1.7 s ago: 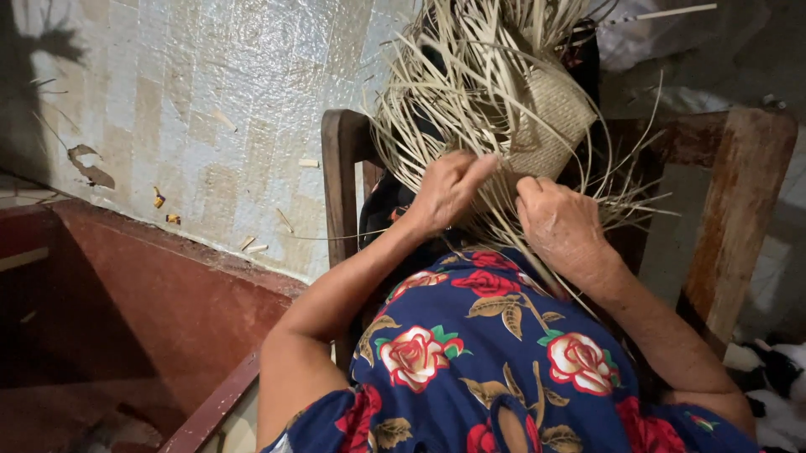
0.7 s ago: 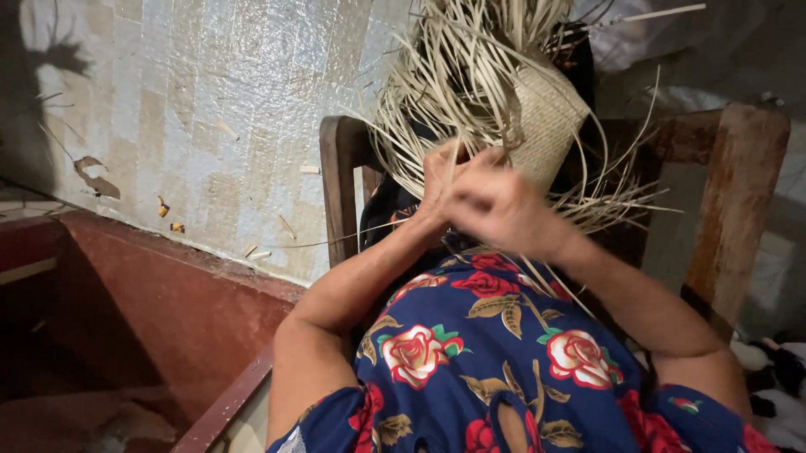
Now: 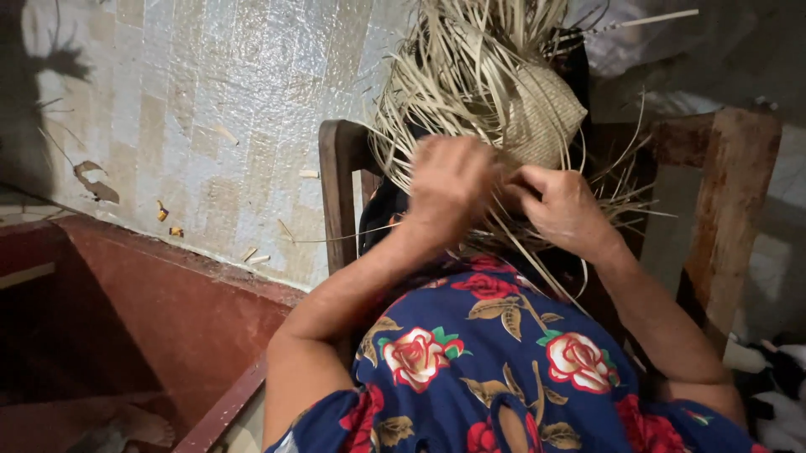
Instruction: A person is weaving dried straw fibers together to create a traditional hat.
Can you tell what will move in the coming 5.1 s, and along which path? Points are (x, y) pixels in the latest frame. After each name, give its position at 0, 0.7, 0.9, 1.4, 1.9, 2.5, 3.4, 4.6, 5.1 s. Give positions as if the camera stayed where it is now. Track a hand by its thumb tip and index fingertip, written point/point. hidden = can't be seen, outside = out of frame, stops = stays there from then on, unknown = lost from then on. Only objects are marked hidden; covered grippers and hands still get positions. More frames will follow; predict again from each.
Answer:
left hand: (509, 165)/(494, 153) (469, 177)/(459, 181) (466, 187)/(465, 182) (452, 189)/(467, 179) (469, 186)/(473, 180) (471, 178)/(474, 178) (472, 179)/(464, 183) (492, 182)/(487, 187) (485, 183)/(480, 183)
right hand: (505, 187)/(504, 188) (496, 204)/(493, 201) (495, 206)/(492, 202) (461, 174)/(462, 168) (466, 185)/(465, 177) (483, 203)/(486, 202) (476, 192)/(477, 181) (492, 201)/(516, 208) (498, 167)/(490, 148)

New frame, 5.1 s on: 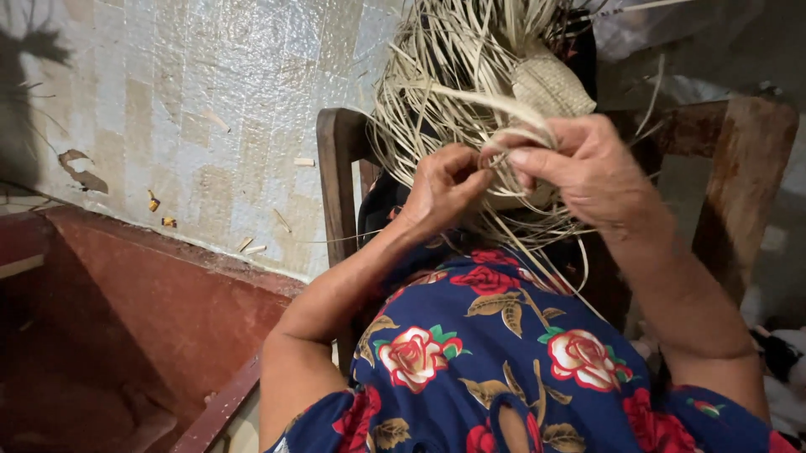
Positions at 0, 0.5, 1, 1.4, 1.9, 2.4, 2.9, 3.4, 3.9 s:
left hand: (491, 175)/(484, 175) (495, 161)/(491, 171) (502, 174)/(486, 177) (500, 177)/(494, 183) (503, 163)/(496, 171) (506, 167)/(494, 173) (493, 165)/(494, 163) (494, 162)/(489, 167) (496, 155)/(488, 166)
right hand: (507, 160)/(499, 141) (487, 211)/(502, 199) (510, 184)/(511, 184) (508, 169)/(510, 169) (525, 177)/(544, 201) (515, 171)/(514, 183) (508, 149)/(515, 150) (500, 150)/(507, 145) (505, 187)/(513, 178)

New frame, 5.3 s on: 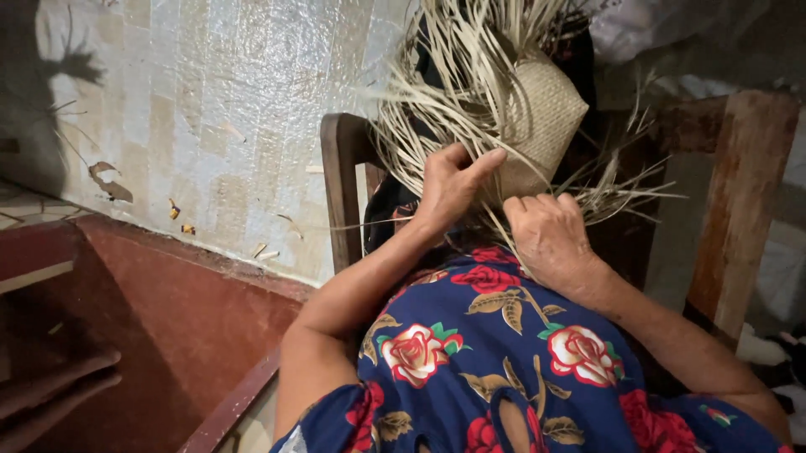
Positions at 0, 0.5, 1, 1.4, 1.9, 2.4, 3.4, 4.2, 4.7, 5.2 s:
left hand: (500, 157)/(482, 167) (512, 161)/(496, 154) (513, 156)/(495, 151) (479, 143)/(474, 164) (502, 172)/(489, 172) (463, 174)/(458, 173) (471, 175)/(473, 180) (482, 177)/(485, 173) (491, 187)/(486, 183) (486, 166)/(485, 169)
right hand: (517, 222)/(516, 221) (544, 169)/(537, 160) (498, 157)/(496, 149) (429, 241)/(426, 244) (490, 192)/(490, 193) (484, 203)/(495, 215) (461, 157)/(462, 153) (490, 194)/(494, 193) (493, 166)/(486, 160) (475, 198)/(489, 193)

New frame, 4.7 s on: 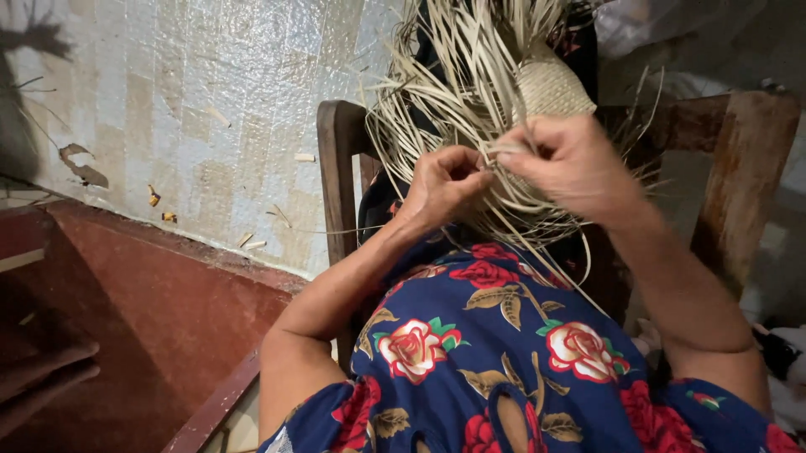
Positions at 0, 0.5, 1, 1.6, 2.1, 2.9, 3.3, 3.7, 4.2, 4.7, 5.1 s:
left hand: (497, 182)/(491, 178) (492, 160)/(490, 163) (494, 166)/(490, 164) (485, 167)/(483, 170) (493, 166)/(488, 174) (494, 171)/(489, 174) (494, 166)/(495, 165) (501, 164)/(495, 170) (509, 168)/(492, 172) (496, 164)/(490, 164) (493, 163)/(494, 165)
right hand: (502, 161)/(495, 155) (482, 194)/(496, 188) (499, 184)/(506, 180) (485, 169)/(484, 147) (513, 175)/(534, 174) (497, 164)/(506, 149) (500, 173)/(510, 155) (529, 171)/(549, 190) (517, 164)/(525, 173) (497, 153)/(506, 144) (514, 174)/(542, 174)

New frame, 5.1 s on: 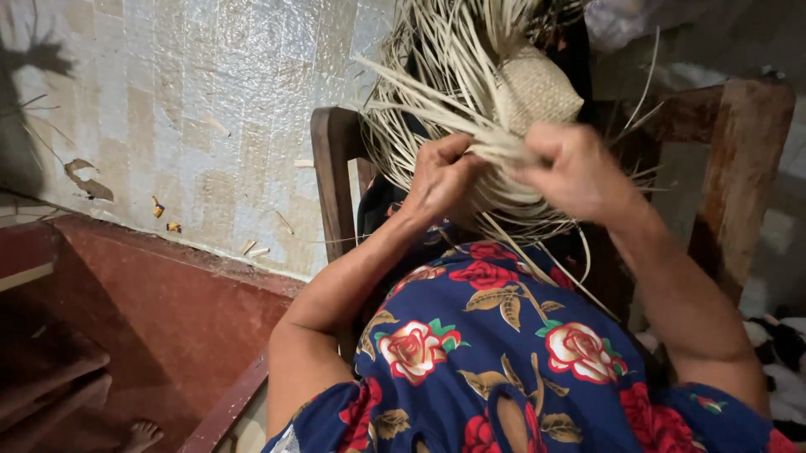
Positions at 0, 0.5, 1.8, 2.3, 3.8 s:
left hand: (485, 164)/(486, 166) (494, 153)/(483, 169) (518, 157)/(498, 147) (493, 151)/(488, 149) (481, 161)/(467, 163)
right hand: (506, 174)/(534, 173) (489, 213)/(494, 159) (587, 180)/(601, 165) (494, 147)/(489, 142) (490, 197)/(513, 206)

